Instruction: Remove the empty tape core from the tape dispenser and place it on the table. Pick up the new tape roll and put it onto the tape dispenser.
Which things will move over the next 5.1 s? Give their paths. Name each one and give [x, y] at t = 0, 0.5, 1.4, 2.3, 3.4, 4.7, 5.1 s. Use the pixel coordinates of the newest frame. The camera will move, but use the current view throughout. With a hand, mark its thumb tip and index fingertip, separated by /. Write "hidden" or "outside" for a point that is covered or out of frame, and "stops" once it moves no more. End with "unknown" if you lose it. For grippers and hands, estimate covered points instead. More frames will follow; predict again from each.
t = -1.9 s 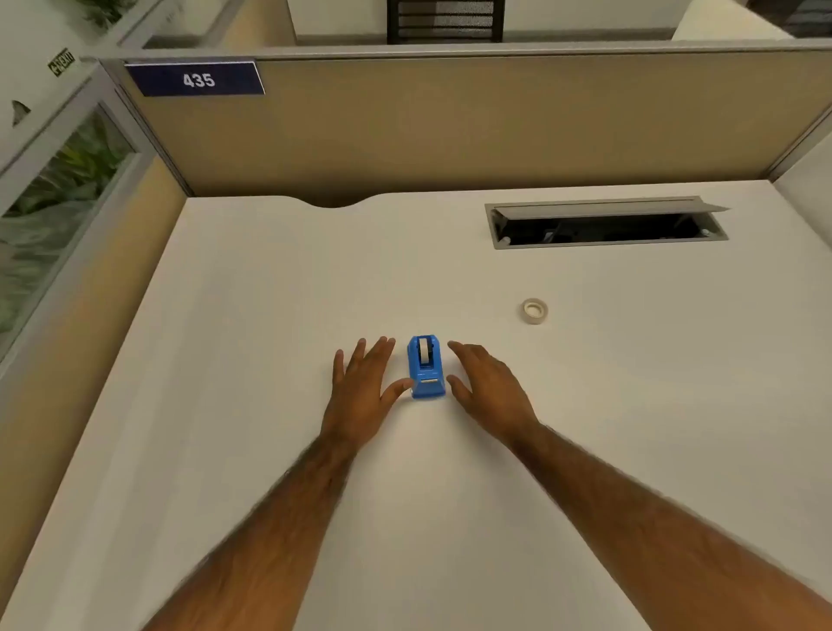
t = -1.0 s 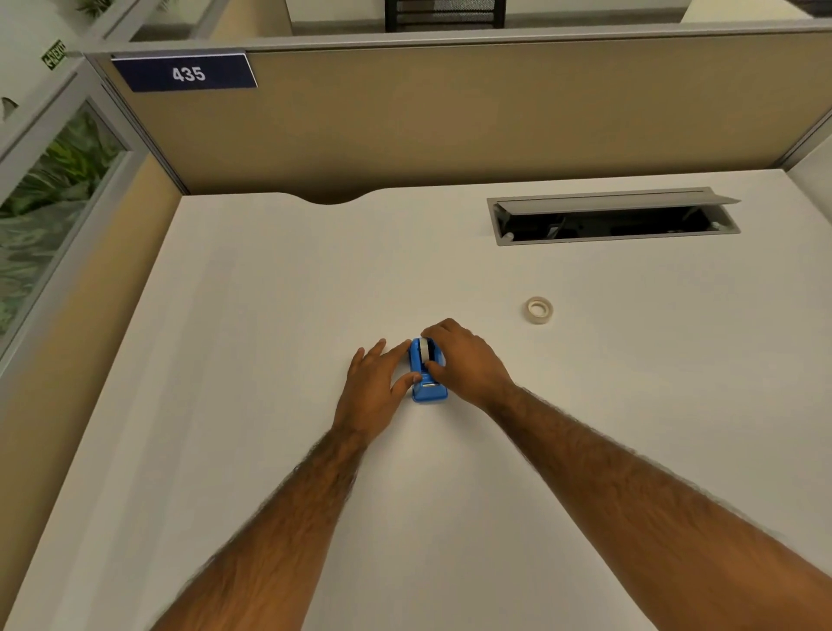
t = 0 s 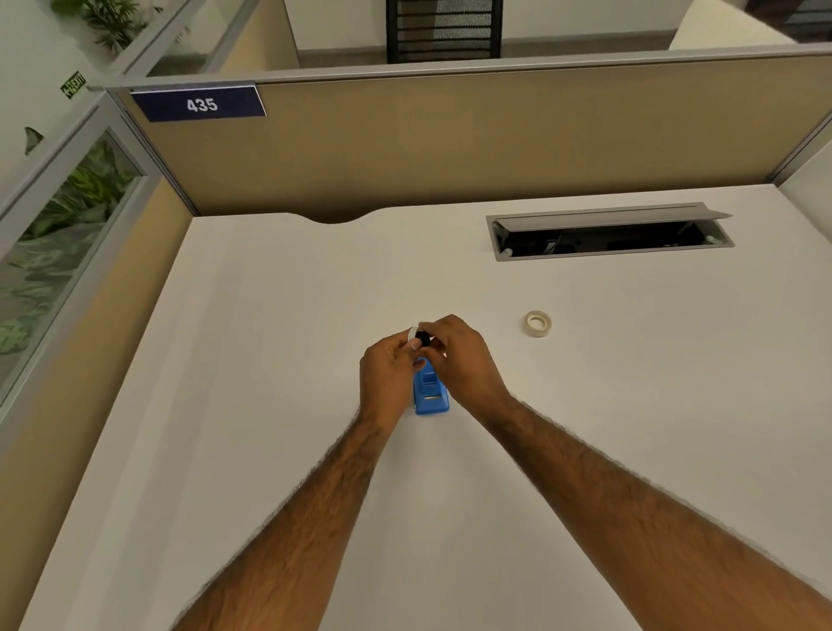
empty white tape core: [413, 337] [419, 310] [419, 303] stops
small black dispenser spindle: [424, 338] [437, 316] [441, 324] [421, 352] stops
new beige tape roll: [537, 323] [537, 323] [537, 323] [537, 323] [522, 331] [452, 338] [446, 341]
left hand: [419, 338]/[421, 330] [415, 309]/[415, 307] [403, 298]/[399, 307] [413, 346]/[419, 352] [414, 360]/[411, 347] stops
right hand: [422, 343]/[421, 331] [438, 320]/[435, 310] [444, 328]/[440, 317] [424, 355]/[423, 335] [521, 346]/[523, 327] [442, 352]/[447, 323] [440, 348]/[442, 324]

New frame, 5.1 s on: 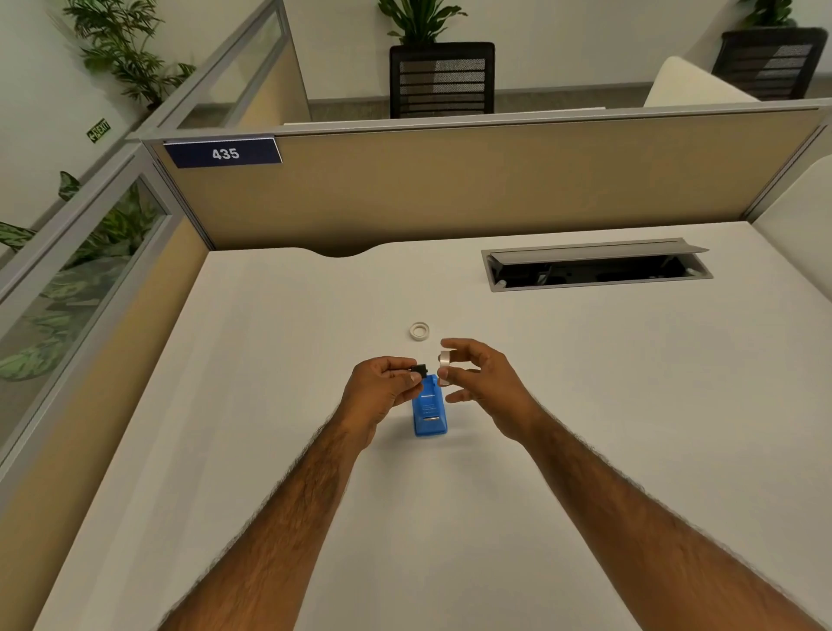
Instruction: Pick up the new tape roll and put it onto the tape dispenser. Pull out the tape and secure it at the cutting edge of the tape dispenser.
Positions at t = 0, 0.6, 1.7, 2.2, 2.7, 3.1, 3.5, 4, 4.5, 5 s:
small black dispenser spindle: [419, 371] [423, 369] [425, 379] [425, 386] [430, 385] [430, 385] [430, 387] [431, 385] hidden hidden
new beige tape roll: [443, 363] [430, 368] [432, 379] [431, 385] stops
left hand: [416, 378]/[414, 366] [420, 375]/[420, 361] [417, 386]/[417, 371] [414, 397]/[404, 379] [418, 402]/[406, 383] [421, 400]/[409, 380] [420, 400]/[407, 378] [432, 398]/[413, 372] stops
right hand: [438, 370]/[439, 348] [425, 378]/[424, 351] [428, 398]/[424, 362] [432, 398]/[422, 370] [428, 400]/[420, 373] [423, 403]/[421, 375] [427, 404]/[423, 376] [427, 399]/[432, 371] [432, 395]/[435, 376] [430, 385]/[437, 372]

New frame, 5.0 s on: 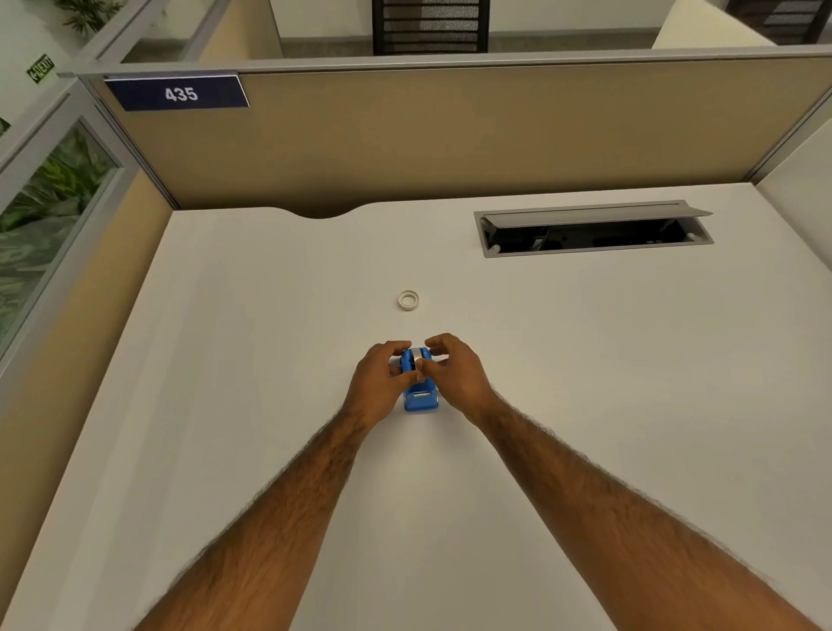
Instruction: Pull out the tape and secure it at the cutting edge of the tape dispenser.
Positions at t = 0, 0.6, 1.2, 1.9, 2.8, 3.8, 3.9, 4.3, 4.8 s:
right hand: [420, 360]/[428, 345] [417, 347]/[424, 346] [419, 351]/[427, 347] [421, 351]/[413, 343] [419, 349]/[420, 348] [416, 356]/[412, 351] [417, 355]/[413, 351] [435, 352]/[427, 347] [417, 375]/[419, 362]

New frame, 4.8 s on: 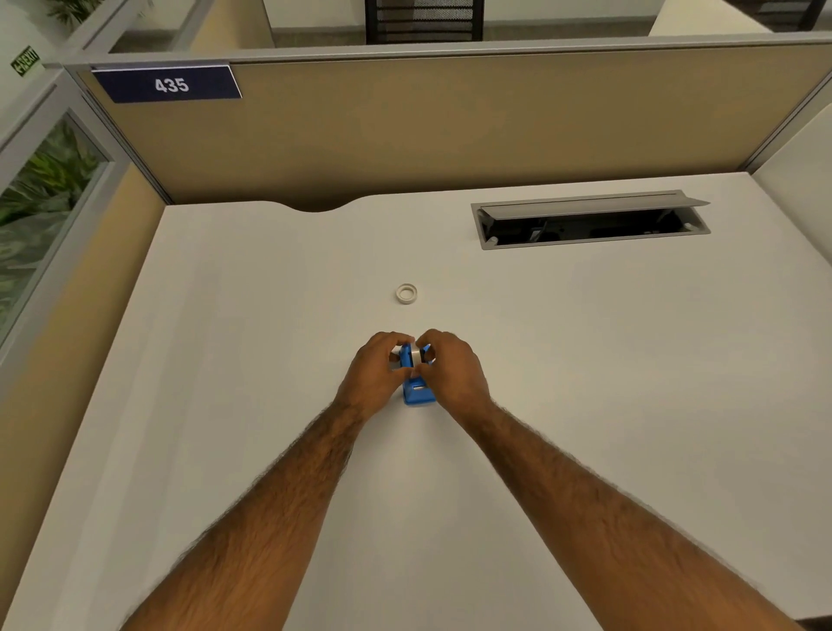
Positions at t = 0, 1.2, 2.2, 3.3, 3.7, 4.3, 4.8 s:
left hand: [420, 371]/[413, 345] [415, 368]/[408, 343] [417, 367]/[410, 344] [416, 369]/[409, 346] [419, 369]/[412, 345] [419, 371]/[415, 343] [408, 350]/[413, 339]
right hand: [416, 368]/[418, 355] [428, 357]/[423, 364] [425, 361]/[420, 361] [421, 369]/[418, 355] [420, 345]/[421, 349] [422, 352]/[421, 362] [437, 360]/[434, 367]

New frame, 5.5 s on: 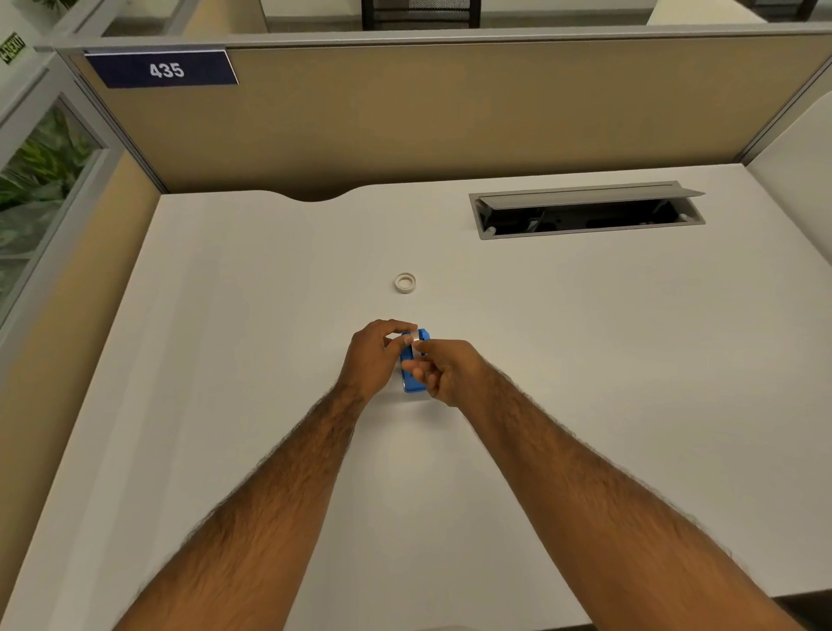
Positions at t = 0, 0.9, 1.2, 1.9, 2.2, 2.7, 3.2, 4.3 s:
left hand: [405, 337]/[412, 328] [419, 388]/[401, 321] [424, 383]/[403, 323] [416, 381]/[404, 327] [411, 381]/[403, 327] [420, 382]/[404, 327] [422, 382]/[404, 327] [423, 392]/[400, 324]
right hand: [415, 345]/[411, 358] [419, 355]/[414, 357] [420, 360]/[416, 360] [421, 375]/[414, 373] [422, 379]/[414, 379] [425, 383]/[417, 384] [426, 383]/[419, 386] [437, 388]/[438, 391]

